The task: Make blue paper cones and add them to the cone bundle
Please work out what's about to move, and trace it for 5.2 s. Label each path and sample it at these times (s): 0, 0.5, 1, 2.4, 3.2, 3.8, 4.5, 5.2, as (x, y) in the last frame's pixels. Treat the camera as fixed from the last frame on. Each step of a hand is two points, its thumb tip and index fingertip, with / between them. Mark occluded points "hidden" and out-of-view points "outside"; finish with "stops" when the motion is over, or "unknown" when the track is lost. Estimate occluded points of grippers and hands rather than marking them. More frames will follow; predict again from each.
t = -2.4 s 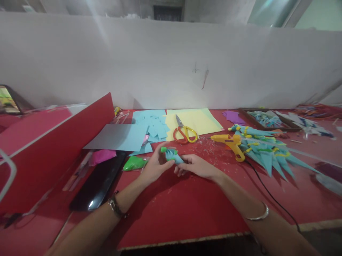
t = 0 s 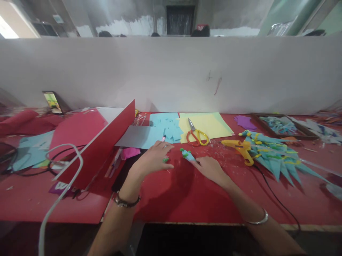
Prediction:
small bag of green clay: (165, 160) (162, 162) (175, 162) (175, 169) (158, 163) (161, 162) stops
left hand: (176, 165)/(179, 149) (167, 165)/(168, 161) (175, 153)/(181, 155) (180, 161)/(177, 167) (182, 163)/(185, 156) (197, 176)/(201, 162) (191, 174)/(198, 164) (190, 174)/(197, 164)
right hand: (190, 159)/(198, 169) (178, 164)/(175, 164) (178, 162)/(176, 157) (178, 163)/(178, 165) (198, 144)/(198, 148) (194, 148)/(193, 146) (192, 152)/(191, 151) (193, 149)/(191, 151)

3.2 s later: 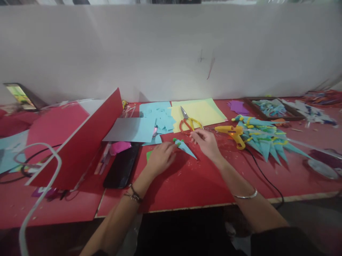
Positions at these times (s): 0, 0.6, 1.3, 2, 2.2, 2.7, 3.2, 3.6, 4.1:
blue paper cone with green trim: (184, 148) (181, 144) (181, 142) (181, 142) (181, 142) (182, 138) (184, 143) (182, 152) (172, 151)
left hand: (174, 154)/(178, 146) (190, 165)/(194, 151) (185, 163)/(191, 153) (184, 163)/(190, 154) (183, 164)/(189, 153) (181, 160)/(187, 151) (179, 155)/(182, 156) (180, 158)/(178, 152) (176, 154)/(174, 155)
right hand: (190, 133)/(190, 138) (187, 137)/(185, 136) (185, 142)/(183, 141) (185, 139)/(183, 141) (184, 141)/(183, 142) (185, 137)/(186, 134) (185, 142)/(184, 133) (183, 143)/(179, 134) (172, 163)/(167, 145)

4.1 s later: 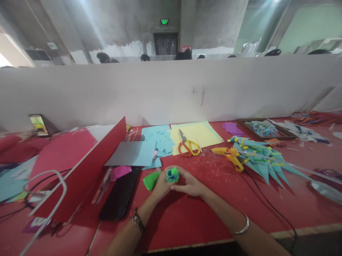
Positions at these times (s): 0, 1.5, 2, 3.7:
blue paper cone with green trim: (172, 176) hidden (186, 162) (261, 169)
left hand: (177, 178)/(175, 179) (132, 175)/(124, 166) (184, 169)/(181, 159) (134, 180)/(121, 170)

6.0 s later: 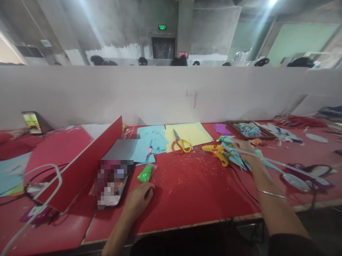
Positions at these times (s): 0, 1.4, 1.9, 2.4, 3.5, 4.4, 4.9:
blue paper cone with green trim: (229, 143) (222, 140) (224, 142) stops
light blue paper sheet: (128, 150) (128, 150) (128, 150) (128, 150) (184, 194) (179, 189) (179, 184)
left hand: (151, 189)/(154, 190) (150, 189)/(154, 191) (150, 189)/(154, 191) (147, 183)/(152, 180) (164, 206)/(168, 205) (171, 208)/(174, 202) (167, 195)/(159, 179)
right hand: (232, 144)/(229, 140) (226, 139)/(220, 137) (233, 138)/(226, 138) unknown

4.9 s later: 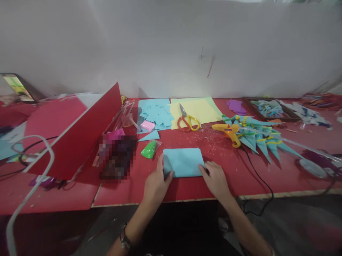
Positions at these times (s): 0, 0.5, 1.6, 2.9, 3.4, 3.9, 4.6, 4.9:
left hand: (170, 171)/(162, 156) (168, 168)/(170, 160) (186, 173)/(190, 162) (190, 190)/(194, 171) (185, 201)/(190, 175) (165, 198)/(169, 177) (160, 198)/(166, 177) (159, 197)/(165, 178)
right hand: (199, 164)/(203, 175) (199, 160)/(202, 168) (200, 159)/(201, 158) (201, 160)/(199, 158) (201, 160)/(199, 158) (186, 179)/(180, 168) (173, 193)/(171, 176) (188, 186)/(184, 176)

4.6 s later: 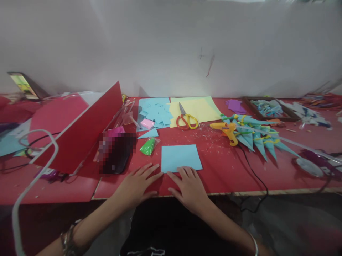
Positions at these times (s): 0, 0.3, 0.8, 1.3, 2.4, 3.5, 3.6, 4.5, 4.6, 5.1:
light blue paper sheet: (181, 158) (180, 158) (181, 158) (181, 158) (185, 154) (178, 161) (180, 161) (187, 164) stops
left hand: (157, 192)/(163, 173) (156, 192)/(163, 173) (156, 192)/(163, 174) (154, 191)/(163, 174) (173, 150)/(173, 154) (176, 161)/(177, 167) (171, 159)/(171, 167) (173, 166)/(175, 155) (174, 163)/(176, 153) (179, 156)/(180, 145)
right hand: (170, 187)/(168, 172) (184, 182)/(181, 172) (194, 177)/(189, 171) (208, 177)/(203, 169) (195, 155)/(189, 152) (183, 162)/(183, 158) (192, 153)/(192, 157) (205, 152)/(205, 146) (205, 153)/(205, 145) (204, 160)/(203, 151)

